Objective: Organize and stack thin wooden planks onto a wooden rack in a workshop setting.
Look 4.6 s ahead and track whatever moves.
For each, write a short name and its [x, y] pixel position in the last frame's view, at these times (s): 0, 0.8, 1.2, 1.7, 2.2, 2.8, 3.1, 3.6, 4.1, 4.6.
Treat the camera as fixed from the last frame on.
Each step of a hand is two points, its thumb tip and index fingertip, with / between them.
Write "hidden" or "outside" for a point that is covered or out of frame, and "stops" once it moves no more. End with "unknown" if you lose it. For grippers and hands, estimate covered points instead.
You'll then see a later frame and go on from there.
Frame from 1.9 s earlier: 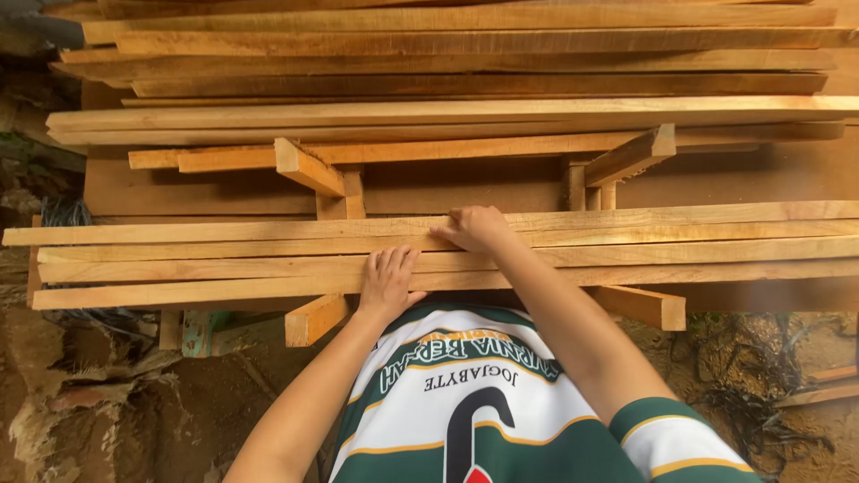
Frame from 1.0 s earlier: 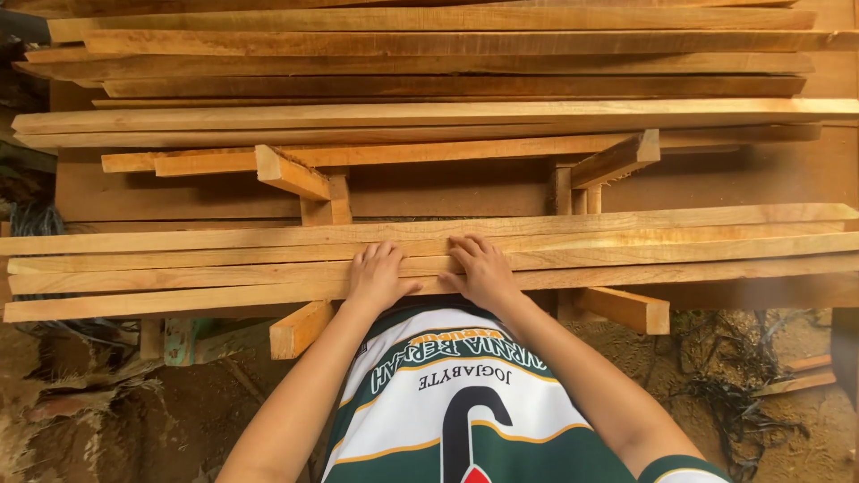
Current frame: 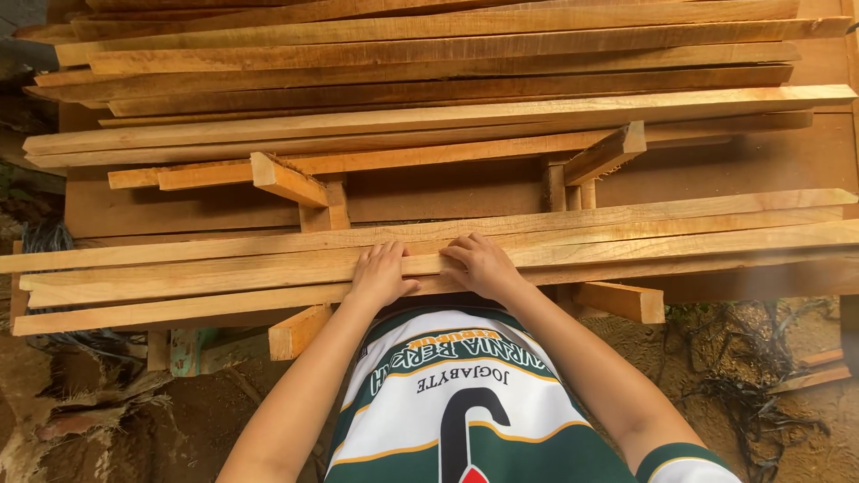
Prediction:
left hand: [415, 285]/[404, 258] [419, 285]/[402, 230] [419, 285]/[402, 230] [419, 287]/[401, 230] [418, 288]/[402, 232] [423, 289]/[401, 231] [423, 287]/[403, 230] [449, 266]/[416, 218] [440, 240]/[423, 229] [439, 245]/[423, 223]
right hand: [445, 274]/[446, 255] [444, 268]/[444, 246] [444, 276]/[444, 253] [448, 280]/[449, 261] [438, 280]/[440, 259] [440, 276]/[440, 257] [439, 276]/[443, 256] [443, 274]/[443, 255] [441, 272]/[445, 256] [453, 239]/[465, 218]

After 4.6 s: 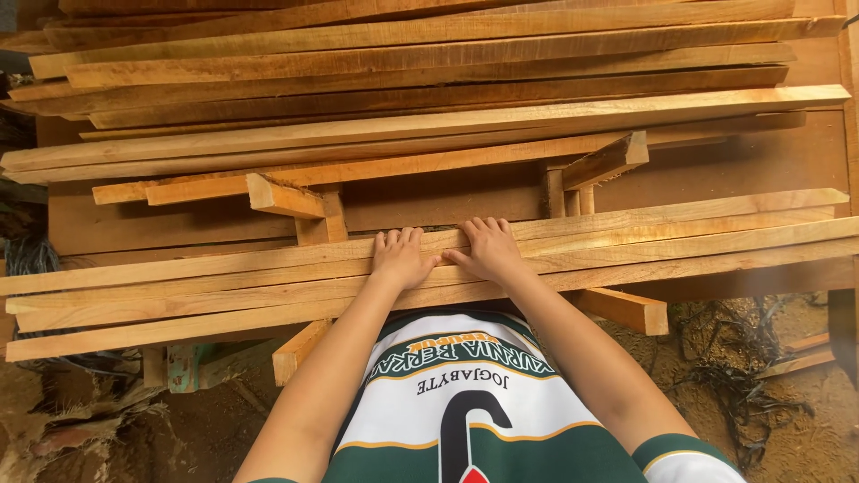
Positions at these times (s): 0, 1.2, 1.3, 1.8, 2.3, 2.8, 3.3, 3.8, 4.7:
long pale wooden plank: [435, 274] [442, 295] stops
long pale wooden plank: [429, 125] [429, 125] [429, 125] [429, 125] [429, 125] [427, 114] [444, 113] [440, 255] [440, 281]
left hand: [434, 257]/[418, 234] [427, 312]/[425, 296] [425, 318]/[419, 303] [424, 320]/[411, 304] [407, 158]/[378, 128] [374, 142]/[357, 106] [364, 126]/[353, 98] [382, 280]/[374, 253] [401, 295]/[388, 276]
right hand: [448, 253]/[460, 229] [461, 306]/[461, 290] [457, 310]/[457, 297] [458, 321]/[459, 297] [457, 163]/[478, 128] [465, 133]/[470, 99] [492, 130]/[493, 92] [498, 271]/[493, 245] [475, 286]/[485, 269]

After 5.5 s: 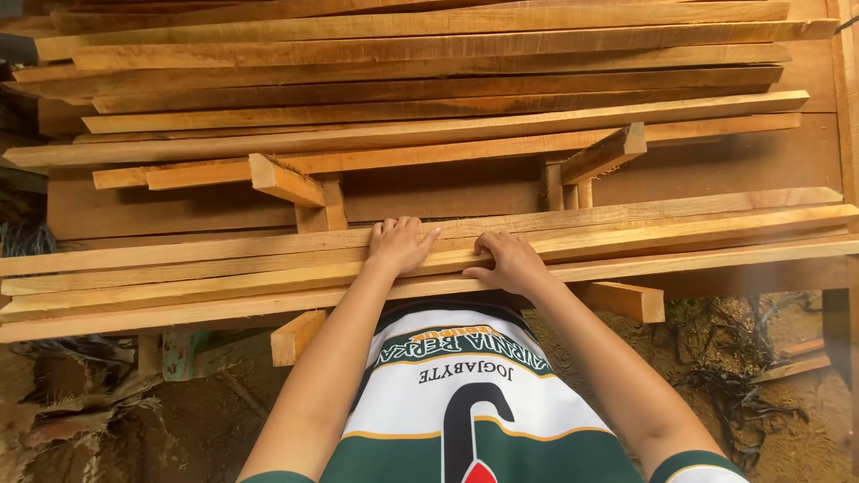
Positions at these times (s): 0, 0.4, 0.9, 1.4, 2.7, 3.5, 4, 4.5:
left hand: [433, 230]/[416, 225] [432, 233]/[417, 225] [433, 239]/[417, 226] [431, 241]/[415, 224] [435, 274]/[426, 254] [433, 273]/[428, 255] [431, 273]/[427, 257] [436, 256]/[429, 254]
right hand: [471, 275]/[479, 253] [467, 273]/[472, 254] [466, 276]/[476, 260] [462, 280]/[471, 258] [453, 272]/[458, 253] [460, 272]/[461, 253] [458, 273]/[460, 254] [448, 240]/[457, 221]

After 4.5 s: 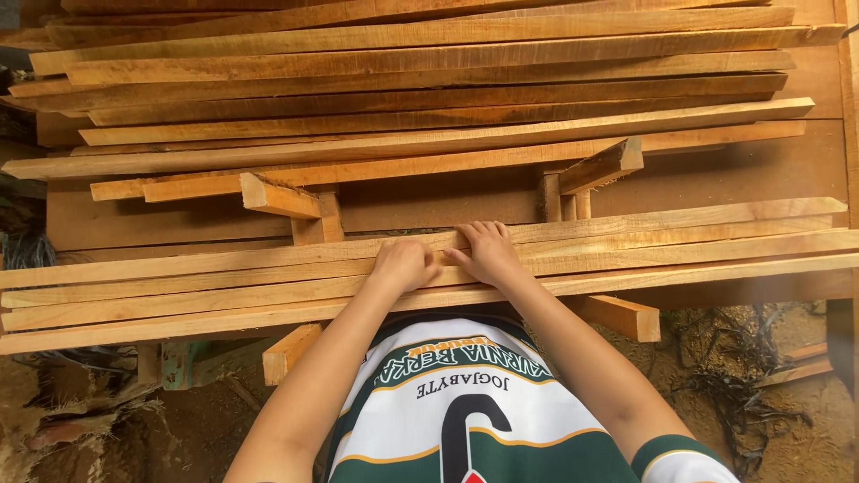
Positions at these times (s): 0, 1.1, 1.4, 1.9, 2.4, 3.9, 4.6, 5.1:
long thin wooden plank: [421, 144] [417, 112] [423, 89] [434, 241] [437, 253] stops
left hand: [436, 267]/[429, 264] [377, 127]/[372, 111] [392, 100]/[384, 75] [398, 259]/[395, 239] [408, 264]/[396, 249] [432, 287]/[416, 234] stops
right hand: [448, 251]/[458, 231] [479, 130]/[490, 106] [486, 113]/[491, 85] [468, 245]/[483, 230] [462, 255]/[467, 246] [452, 269]/[457, 242] [448, 267]/[451, 249] [447, 261]/[455, 248]

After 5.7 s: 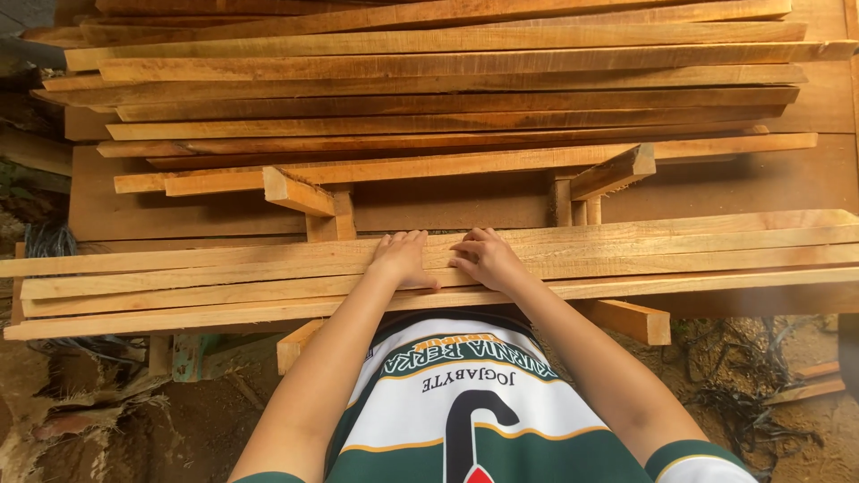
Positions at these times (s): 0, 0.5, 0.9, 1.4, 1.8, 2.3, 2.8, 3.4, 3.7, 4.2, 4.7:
long pale wooden plank: [443, 298] [443, 298] [443, 299] [449, 241] [449, 236] stops
left hand: [443, 286]/[422, 234] [444, 290]/[421, 233] [425, 325]/[423, 287] [418, 245]/[417, 234] [419, 244]/[414, 229] [420, 243]/[413, 233] [428, 262]/[411, 233] [421, 218]/[410, 234] [422, 212]/[409, 230] [420, 215]/[410, 228] [425, 248]/[416, 234]
right hand: [455, 263]/[456, 251] [457, 265]/[455, 245] [478, 311]/[482, 293] [476, 248]/[470, 232] [467, 231]/[464, 229] [463, 236]/[462, 231] [456, 246]/[464, 232] [448, 212]/[473, 233] [447, 217]/[471, 237] [451, 216]/[467, 229] [454, 246]/[465, 228]

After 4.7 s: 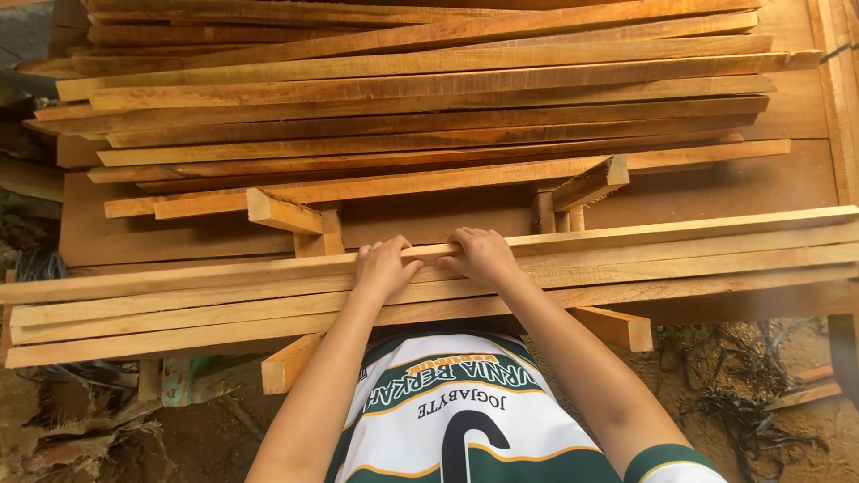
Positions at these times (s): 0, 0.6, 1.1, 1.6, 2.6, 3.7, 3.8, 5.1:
left hand: [416, 266]/[407, 251] [419, 262]/[417, 243] [423, 267]/[412, 250] [426, 273]/[412, 250] [430, 271]/[412, 253] [428, 266]/[416, 246] [427, 265]/[418, 245] [430, 255]/[415, 238]
right hand: [444, 262]/[455, 244] [444, 263]/[444, 238] [444, 262]/[442, 237] [436, 228]/[462, 250] [442, 261]/[452, 240] [434, 256]/[436, 235] [432, 257]/[436, 236] [422, 224]/[453, 242]

